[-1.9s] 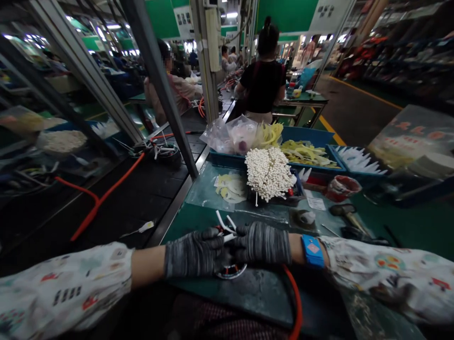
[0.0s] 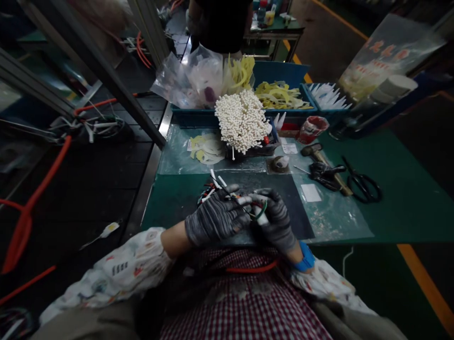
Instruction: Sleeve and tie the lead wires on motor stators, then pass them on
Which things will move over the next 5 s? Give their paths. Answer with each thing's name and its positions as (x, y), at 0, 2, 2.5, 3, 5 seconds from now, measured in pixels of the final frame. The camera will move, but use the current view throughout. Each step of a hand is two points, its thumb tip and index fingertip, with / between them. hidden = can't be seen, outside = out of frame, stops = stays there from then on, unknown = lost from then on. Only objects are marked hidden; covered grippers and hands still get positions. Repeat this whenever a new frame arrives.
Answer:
motor stator with orange cable and white sleeves: (221, 202) (215, 206) (216, 207) (216, 207) (221, 216)
left hand: (242, 219)/(248, 219) (204, 168)/(204, 168) (208, 156)/(207, 154) (205, 139)/(200, 134) (222, 243)/(208, 193)
right hand: (255, 208)/(249, 198) (230, 217)/(229, 205) (231, 215)/(231, 203) (231, 216)/(233, 205) (222, 241)/(210, 235)

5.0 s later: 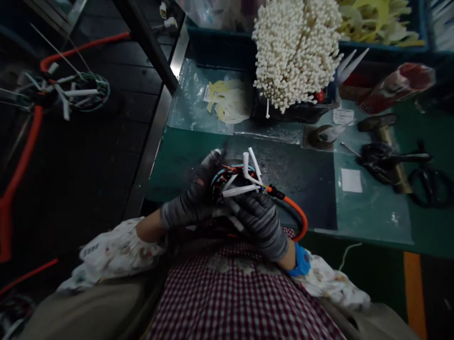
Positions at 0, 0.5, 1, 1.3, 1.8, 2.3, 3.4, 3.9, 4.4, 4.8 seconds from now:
motor stator with orange cable and white sleeves: (234, 187) (238, 189) (251, 195) (249, 194) (257, 190) (263, 190) (240, 171) stops
thin white cable tie: hidden hidden hidden hidden hidden hidden hidden (304, 142) (282, 164) (268, 179)
left hand: (232, 216)/(224, 159) (234, 203)/(227, 164) (239, 207)/(247, 171) (236, 209)/(238, 174) (252, 202)/(249, 172) (252, 202)/(258, 169) (238, 195)/(244, 187) (236, 193)/(245, 186) (250, 193)/(246, 190) (249, 193)/(251, 188)
right hand: (230, 212)/(219, 204) (246, 217)/(232, 218) (247, 204)/(262, 171) (247, 201)/(258, 177) (267, 201)/(285, 172) (263, 200)/(273, 173) (300, 131)/(309, 123) (384, 121)/(366, 124) unknown

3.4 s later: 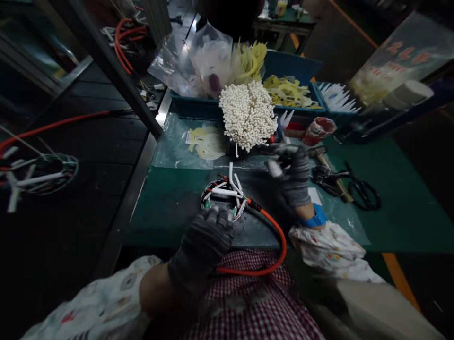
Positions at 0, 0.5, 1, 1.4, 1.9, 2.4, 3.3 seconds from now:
thin white cable tie: hidden (265, 173) (254, 191) (246, 204) (237, 219) (236, 213) hidden
left hand: (223, 224)/(228, 215) (221, 222)/(228, 213) (234, 219)/(231, 217) (233, 219)/(235, 214) (235, 222)/(235, 211) (235, 221)/(235, 213) (215, 216)/(226, 212)
right hand: (264, 163)/(269, 157) (304, 159)/(298, 160) unknown

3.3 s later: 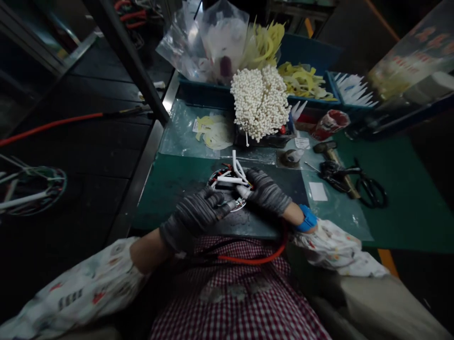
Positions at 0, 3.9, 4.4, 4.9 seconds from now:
motor stator with orange cable and white sleeves: (228, 189) hidden (221, 195) (225, 207)
small white glue bottle: (293, 156) (295, 155) (237, 219) (244, 228)
thin white cable tie: hidden hidden (229, 232) (232, 248)
thin white cable tie: hidden hidden (239, 192) (244, 224)
right hand: (236, 187)/(233, 172) (295, 154)/(299, 152) (238, 225)/(233, 212) (234, 232)/(231, 225)

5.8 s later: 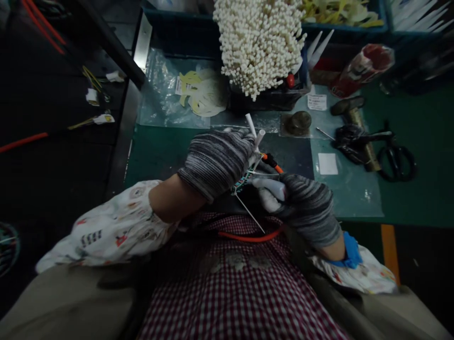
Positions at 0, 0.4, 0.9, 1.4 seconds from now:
motor stator with orange cable and white sleeves: (240, 175) (248, 169) (237, 166) (236, 168)
small white glue bottle: (272, 188) (270, 178) (314, 110) (306, 118)
thin white cable tie: (248, 213) (259, 205) (232, 217) (227, 218)
right hand: (258, 188)/(256, 182) (257, 179)/(260, 175) (311, 118)/(312, 103) (260, 178)/(262, 180)

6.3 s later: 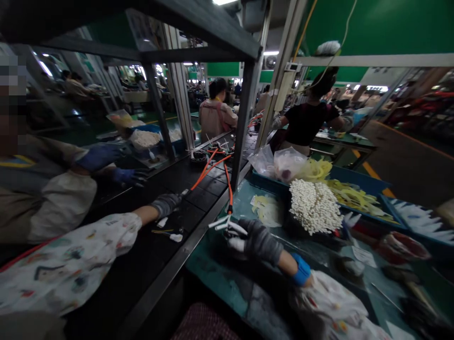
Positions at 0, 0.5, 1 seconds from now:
motor stator with orange cable and white sleeves: hidden (269, 279) (260, 260)

